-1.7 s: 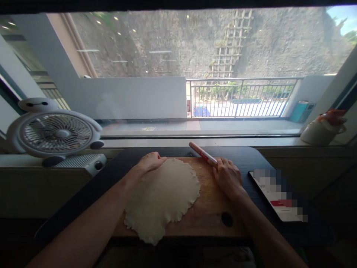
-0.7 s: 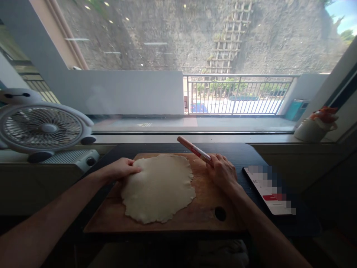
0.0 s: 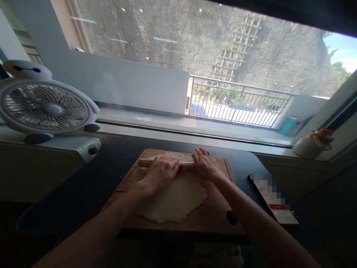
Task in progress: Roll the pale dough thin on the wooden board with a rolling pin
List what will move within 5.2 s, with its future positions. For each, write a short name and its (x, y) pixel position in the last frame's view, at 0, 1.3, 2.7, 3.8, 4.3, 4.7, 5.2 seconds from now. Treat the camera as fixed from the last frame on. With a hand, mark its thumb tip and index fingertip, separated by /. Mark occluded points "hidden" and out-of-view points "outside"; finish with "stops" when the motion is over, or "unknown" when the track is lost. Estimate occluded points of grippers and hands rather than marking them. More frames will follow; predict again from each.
wooden rolling pin with red and white label: (176, 163) (185, 183) (168, 184) (166, 200) (168, 201) (165, 191) (165, 203)
left hand: (178, 164)/(180, 161) (201, 187)/(200, 173) (156, 180)/(157, 172) (151, 206)/(154, 189) (157, 189)/(156, 178) (154, 176)/(152, 168) (150, 194)/(151, 181)
right hand: (195, 156)/(196, 151) (225, 171)/(219, 166) (192, 174)/(194, 165) (195, 190)/(193, 192) (186, 202)/(187, 187) (179, 177)/(183, 170) (181, 199)/(181, 188)

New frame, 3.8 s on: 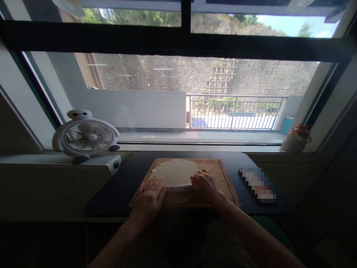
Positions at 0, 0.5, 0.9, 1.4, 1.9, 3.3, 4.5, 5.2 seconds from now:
wooden rolling pin with red and white label: (174, 189) (175, 190) (173, 186) (174, 191) (173, 192) (173, 179) (171, 177) (171, 171)
left hand: (164, 193)/(165, 184) (167, 183)/(166, 178) (165, 176)/(162, 171) (163, 186)/(163, 179) (163, 189)/(163, 184) (163, 170)/(164, 169) (171, 176)/(172, 168) (174, 172)/(173, 163)
right hand: (193, 180)/(193, 184) (187, 187)/(188, 180) (182, 173)/(185, 170) (184, 185)/(184, 181) (184, 188)/(184, 182) (177, 166)/(179, 167) (179, 169)/(178, 166) (180, 162)/(181, 162)

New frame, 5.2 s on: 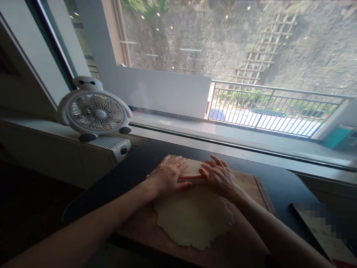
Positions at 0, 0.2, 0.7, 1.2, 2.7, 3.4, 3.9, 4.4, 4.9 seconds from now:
wooden rolling pin with red and white label: (187, 179) (191, 172) (191, 167) (191, 165) (177, 162) (175, 166) (179, 170) (188, 173) (196, 172)
left hand: (191, 183)/(191, 166) (190, 166)/(189, 162) (187, 155)/(186, 155) (184, 153)/(184, 152) (168, 160)/(169, 156) (169, 179)/(171, 166) (173, 185)/(175, 171) (187, 176)/(185, 166) (194, 169)/(190, 163)
right hand: (203, 170)/(202, 167) (203, 159)/(202, 163) (202, 156)/(201, 157) (202, 153)/(202, 156) (185, 146)/(186, 148) (176, 151)/(175, 150) (186, 157)/(183, 156) (196, 152)/(193, 151) (210, 155)/(206, 156)

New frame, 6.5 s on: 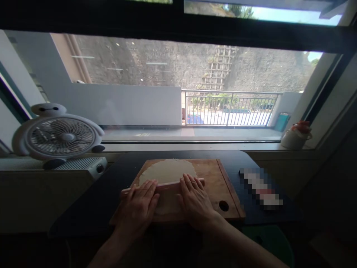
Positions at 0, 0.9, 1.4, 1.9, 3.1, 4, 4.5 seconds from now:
wooden rolling pin with red and white label: (165, 188) (166, 179) (164, 185) (166, 191) (178, 180) (196, 176) (196, 175)
left hand: (158, 195)/(159, 182) (162, 175)/(162, 170) (165, 175)/(162, 176) (158, 191)/(157, 183) (178, 167)/(178, 161) (206, 157)/(204, 154) (204, 156)/(203, 152)
right hand: (177, 192)/(180, 176) (176, 175)/(178, 169) (181, 170)/(183, 167) (181, 192)/(182, 182) (186, 190)/(185, 181) (203, 192)/(203, 178) (204, 192)/(203, 180)

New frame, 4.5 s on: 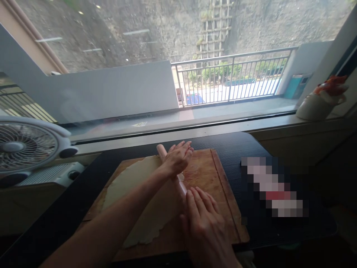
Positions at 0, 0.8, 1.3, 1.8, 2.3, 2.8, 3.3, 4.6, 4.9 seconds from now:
wooden rolling pin with red and white label: (178, 181) (166, 181) (177, 179) (181, 175) (181, 175) (172, 179) (162, 180) (146, 184) (150, 183)
left hand: (191, 151)/(191, 144) (176, 158)/(181, 151) (192, 151)/(194, 143) (197, 147)/(196, 140) (195, 148)/(193, 142) (178, 156)/(177, 150) (164, 162)/(166, 155) (140, 178)/(144, 166) (148, 168)/(150, 160)
right hand: (185, 212)/(185, 191) (168, 217)/(158, 206) (183, 211)/(177, 193) (189, 208)/(183, 188) (193, 208)/(184, 191) (178, 218)/(167, 210) (164, 221)/(158, 204) (164, 214)/(156, 195) (167, 211)/(157, 193)

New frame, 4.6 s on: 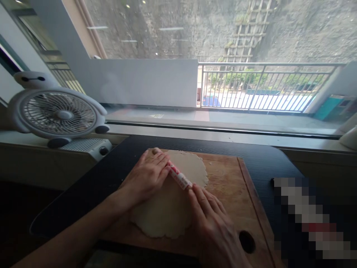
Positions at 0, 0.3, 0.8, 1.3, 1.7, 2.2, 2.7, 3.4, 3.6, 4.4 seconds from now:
wooden rolling pin with red and white label: (177, 176) (180, 177) (177, 177) (177, 175) (167, 183) (162, 186) (162, 192) (164, 179) (154, 193) (137, 196)
left hand: (170, 169)/(173, 157) (178, 161)/(178, 153) (174, 161)/(173, 154) (172, 156)/(171, 154) (157, 164)/(158, 163) (151, 170)/(152, 161) (146, 183)/(147, 166) (141, 178)/(146, 168) (122, 203)/(134, 186) (108, 217)/(115, 206)
right hand: (196, 212)/(189, 190) (198, 210)/(190, 189) (198, 202)/(183, 185) (198, 202)/(187, 183) (189, 204)/(182, 192) (186, 199)/(177, 186) (188, 201)/(182, 186) (163, 170)/(169, 163) (157, 182)/(162, 169) (134, 180)/(145, 173)

